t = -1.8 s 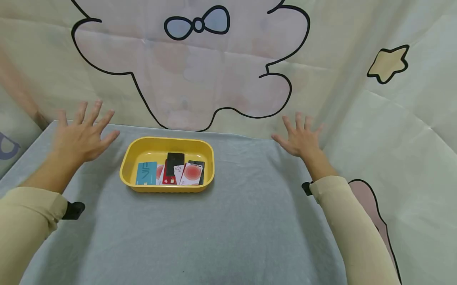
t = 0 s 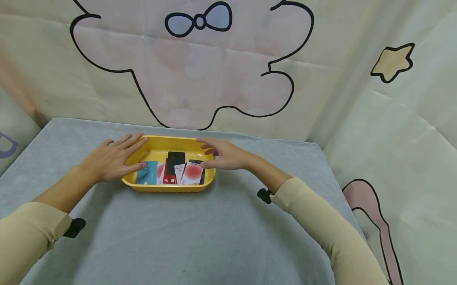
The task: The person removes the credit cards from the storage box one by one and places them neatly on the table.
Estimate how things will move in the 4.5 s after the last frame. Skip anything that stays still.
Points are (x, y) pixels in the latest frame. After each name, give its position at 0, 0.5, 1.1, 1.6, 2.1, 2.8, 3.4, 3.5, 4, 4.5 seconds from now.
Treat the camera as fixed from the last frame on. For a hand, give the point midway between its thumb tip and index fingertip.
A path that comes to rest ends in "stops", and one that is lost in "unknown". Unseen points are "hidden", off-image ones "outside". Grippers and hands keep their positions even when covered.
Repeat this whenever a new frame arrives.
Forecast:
white card with red circles: (192, 174) (192, 174) (192, 174) (192, 174) (192, 175) (193, 175) (193, 173) (193, 173) (196, 170) (202, 154)
right hand: (200, 153) (193, 156) (191, 163) (189, 163) (189, 163) (188, 164) (189, 163) (188, 163) (192, 159) (201, 142)

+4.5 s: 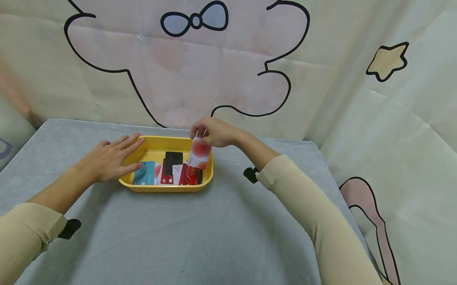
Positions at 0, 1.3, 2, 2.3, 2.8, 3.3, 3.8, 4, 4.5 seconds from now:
white card with red circles: (199, 154) (236, 135) (232, 145) stops
right hand: (198, 141) (247, 128) (243, 140) (243, 144) (242, 144) (242, 140) (226, 130) (213, 133) (194, 147)

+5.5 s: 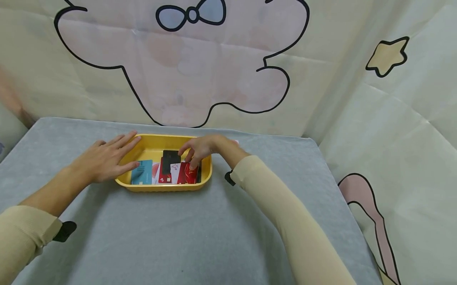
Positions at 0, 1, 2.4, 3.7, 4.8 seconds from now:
red VIP card: (188, 173) (187, 174) (188, 168) (220, 131) (253, 143)
right hand: (186, 163) (181, 165) (187, 157) (231, 122) (264, 136)

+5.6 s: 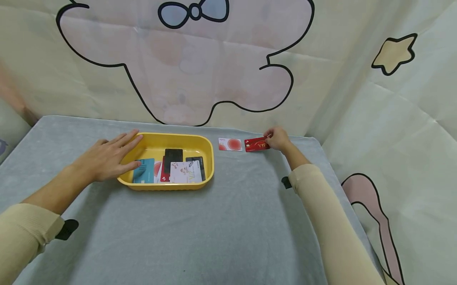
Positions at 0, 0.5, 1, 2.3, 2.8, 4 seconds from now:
right hand: (269, 139) (268, 139) (266, 133) (186, 148) (183, 161) (178, 163)

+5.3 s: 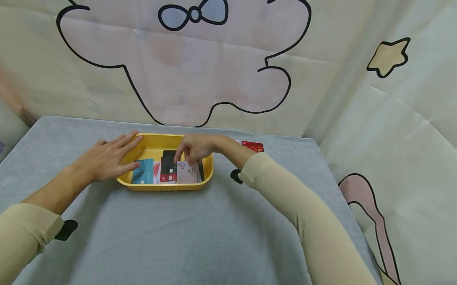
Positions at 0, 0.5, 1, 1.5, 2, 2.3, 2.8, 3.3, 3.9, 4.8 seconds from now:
white floral card: (187, 172) (190, 161) (211, 142) (226, 140) (233, 152) (234, 158) (234, 159) (234, 160) (230, 159) (230, 159)
right hand: (183, 164) (194, 149) (219, 134) (238, 134) (243, 147) (244, 152) (244, 156) (243, 156) (243, 152) (198, 137)

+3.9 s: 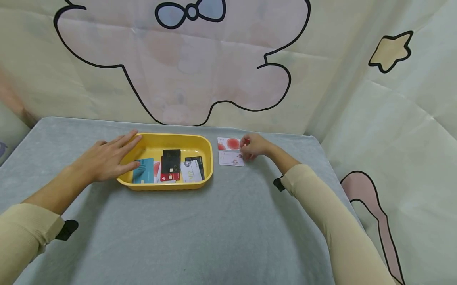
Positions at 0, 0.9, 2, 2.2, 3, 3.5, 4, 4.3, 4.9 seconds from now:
black card: (171, 162) (171, 162) (171, 162) (171, 162) (171, 161) (170, 163) (169, 169) (168, 171) (166, 172)
right hand: (243, 151) (198, 136) (178, 146) (176, 147) (167, 152) (165, 152) (168, 157) (165, 161) (162, 162)

